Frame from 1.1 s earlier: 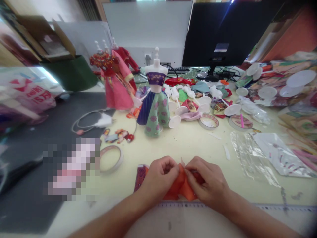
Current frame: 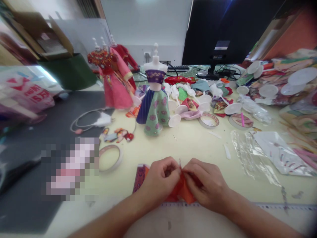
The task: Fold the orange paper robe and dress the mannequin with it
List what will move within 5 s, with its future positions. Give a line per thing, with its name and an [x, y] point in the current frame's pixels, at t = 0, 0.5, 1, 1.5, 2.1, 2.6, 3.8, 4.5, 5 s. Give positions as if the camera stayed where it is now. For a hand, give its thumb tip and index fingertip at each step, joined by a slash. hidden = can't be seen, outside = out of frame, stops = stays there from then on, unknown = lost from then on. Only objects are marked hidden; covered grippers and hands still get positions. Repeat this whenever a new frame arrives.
orange paper robe with purple cuffs: [180, 189] [182, 192] [181, 191] [178, 185] [177, 182] [177, 183] [182, 184] [183, 188] [183, 189]
left hand: [178, 171]/[179, 176] [179, 175]/[179, 181] [179, 173]/[179, 179] [179, 165]/[178, 172] [182, 162]/[178, 167] [179, 166]/[179, 164] [178, 171]/[183, 162] [179, 173]/[186, 166] [179, 174]/[188, 165]
right hand: [189, 175]/[184, 175] [192, 179]/[184, 180] [193, 179]/[187, 180] [192, 177]/[180, 166] [190, 175]/[181, 170] [188, 174]/[181, 168] [188, 175]/[184, 174] [186, 174]/[185, 177] [186, 176]/[183, 178]

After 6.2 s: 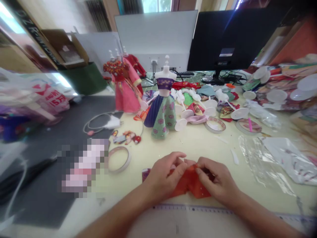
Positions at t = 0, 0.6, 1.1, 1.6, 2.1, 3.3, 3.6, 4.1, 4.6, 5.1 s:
orange paper robe with purple cuffs: [189, 181] [189, 175] [188, 174] [188, 172] [189, 169] [185, 176] [185, 178] [189, 167] [196, 165] [194, 166]
left hand: [186, 166]/[188, 158] [175, 168]/[179, 164] [173, 167]/[175, 166] [174, 163]/[174, 165] [174, 160]/[175, 164] [152, 173]/[152, 176] [154, 186]/[156, 187] [152, 177]/[153, 179] [152, 173]/[153, 175] [150, 176]/[152, 171]
right hand: [198, 171]/[203, 179] [204, 160]/[205, 167] [204, 159]/[203, 164] [202, 157]/[200, 158] [205, 155]/[202, 153] [190, 174]/[188, 175] [190, 177]/[184, 175] [183, 181]/[176, 178] [173, 174]/[170, 176] [174, 174]/[173, 179]

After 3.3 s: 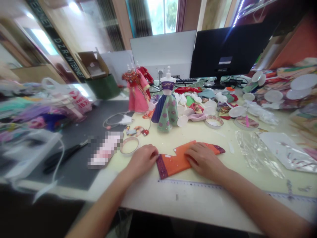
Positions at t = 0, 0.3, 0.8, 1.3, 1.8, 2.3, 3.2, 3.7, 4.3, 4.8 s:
orange paper robe with purple cuffs: [184, 157] [184, 157] [187, 149] [193, 149] stops
left hand: [157, 154]/[157, 158] [159, 161]/[161, 164] [157, 156]/[158, 158] [157, 155]/[158, 157] [156, 158]/[157, 154] [155, 157]/[157, 159] [156, 157]/[157, 159] [157, 158]/[157, 159] [156, 157]/[155, 159] [158, 160]/[160, 163]
right hand: [189, 156]/[187, 158] [188, 157]/[183, 156] [182, 160]/[177, 159] [174, 156]/[172, 158] [175, 157]/[174, 160] [174, 157]/[174, 160] [175, 157]/[174, 159] [175, 157]/[174, 160] [175, 157]/[173, 159] [173, 158]/[168, 155]

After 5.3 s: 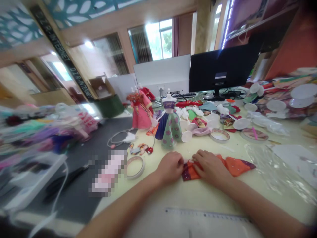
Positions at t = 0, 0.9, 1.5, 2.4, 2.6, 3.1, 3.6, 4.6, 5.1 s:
left hand: [181, 164]/[182, 167] [184, 167]/[185, 170] [185, 169]/[186, 172] [183, 167]/[187, 170] [185, 167]/[187, 171] [183, 166]/[186, 170] [182, 161]/[183, 160] [185, 165]/[187, 167] [185, 164]/[188, 166]
right hand: [195, 162]/[193, 161] [193, 165]/[191, 168] [193, 166]/[192, 169] [193, 164]/[194, 169] [193, 165]/[194, 169] [193, 166]/[192, 170] stops

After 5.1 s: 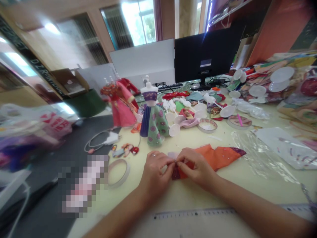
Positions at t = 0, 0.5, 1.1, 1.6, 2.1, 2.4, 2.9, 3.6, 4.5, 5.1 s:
left hand: [173, 162]/[176, 164] [171, 163]/[176, 165] [172, 162]/[176, 158] [173, 164]/[174, 168] [172, 165]/[173, 169] [171, 166]/[173, 170] [171, 167]/[173, 171] [172, 166]/[174, 169] stops

